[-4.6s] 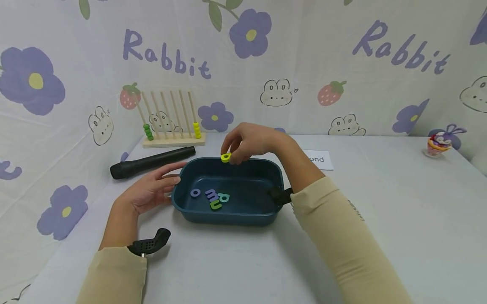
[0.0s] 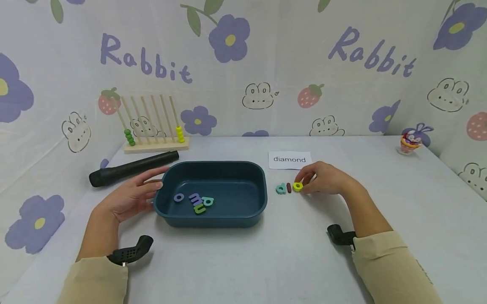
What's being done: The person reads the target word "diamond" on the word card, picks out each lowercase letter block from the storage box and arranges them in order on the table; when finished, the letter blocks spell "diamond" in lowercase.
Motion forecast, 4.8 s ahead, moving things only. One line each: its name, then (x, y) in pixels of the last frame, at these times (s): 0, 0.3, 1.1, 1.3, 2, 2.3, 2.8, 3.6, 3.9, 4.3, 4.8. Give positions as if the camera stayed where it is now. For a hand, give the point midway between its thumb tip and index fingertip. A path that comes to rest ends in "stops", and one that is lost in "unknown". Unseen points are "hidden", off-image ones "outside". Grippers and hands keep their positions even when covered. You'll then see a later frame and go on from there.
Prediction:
right hand: (299, 185) (298, 185) (298, 186) (298, 186) (298, 181) (296, 175) (282, 165) (255, 158) (246, 157) (233, 157) (217, 160)

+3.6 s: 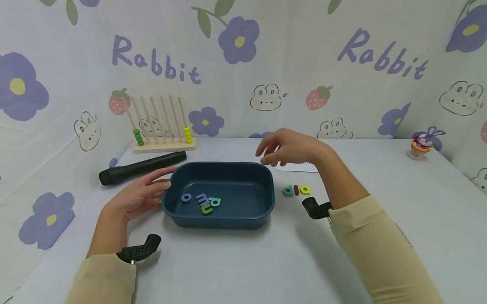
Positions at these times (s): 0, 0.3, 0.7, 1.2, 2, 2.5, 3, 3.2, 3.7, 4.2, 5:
purple letter m block: (202, 200) (202, 200) (202, 200) (202, 200) (202, 200) (202, 200) (202, 200) (203, 198) (205, 196) (203, 193) (205, 179)
right hand: (263, 159) (254, 158) (241, 157) (225, 161) (212, 178) (210, 185) (211, 191) (213, 190) (217, 190) (215, 188) (213, 175)

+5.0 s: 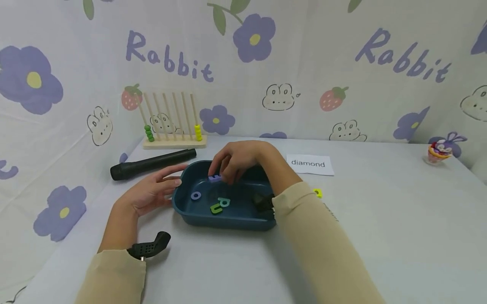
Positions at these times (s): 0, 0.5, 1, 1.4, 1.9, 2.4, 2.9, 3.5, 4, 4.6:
purple letter m block: (215, 178) (228, 170) (242, 174) (255, 173) (264, 169) (271, 164) (282, 164) (293, 165) (307, 166) (320, 170)
right hand: (223, 175) (237, 169) (249, 174) (260, 171) (269, 166) (276, 160) (285, 161) (295, 162) (307, 166) (320, 171)

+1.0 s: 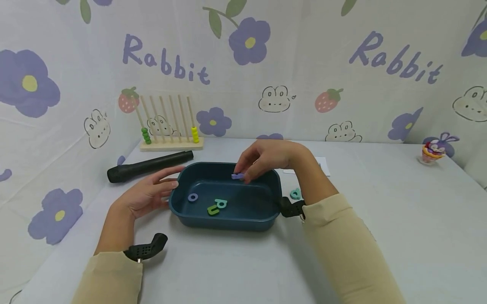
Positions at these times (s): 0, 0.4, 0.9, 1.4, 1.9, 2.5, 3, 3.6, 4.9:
purple letter m block: (238, 176) (251, 174) (260, 170) (267, 165) (278, 165) (288, 166) (302, 167) (316, 171) (333, 185)
right hand: (245, 175) (256, 172) (265, 167) (272, 161) (281, 162) (291, 163) (303, 166) (315, 172) (330, 184)

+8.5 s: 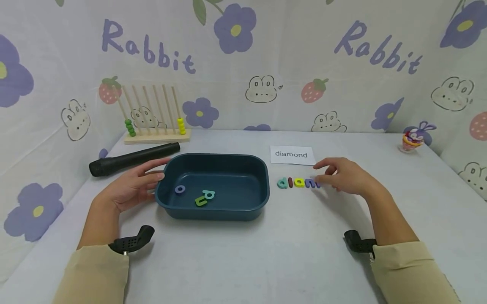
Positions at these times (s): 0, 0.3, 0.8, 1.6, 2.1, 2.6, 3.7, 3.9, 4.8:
right hand: (312, 173) (305, 163) (288, 152) (247, 146) (225, 151) (206, 155) (194, 173) (193, 177) (192, 186)

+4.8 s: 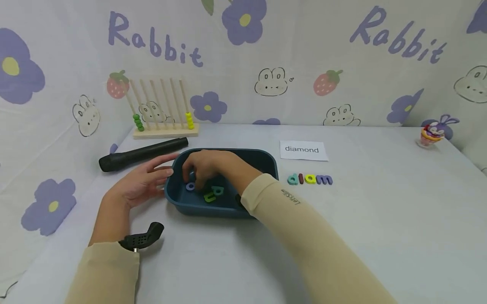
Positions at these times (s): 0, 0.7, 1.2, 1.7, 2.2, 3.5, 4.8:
purple letter o block: (190, 187) (191, 185) (196, 179) (194, 174) (197, 161) (243, 147) (290, 156)
right hand: (201, 183) (201, 183) (206, 177) (204, 173) (206, 162) (248, 149) (290, 158)

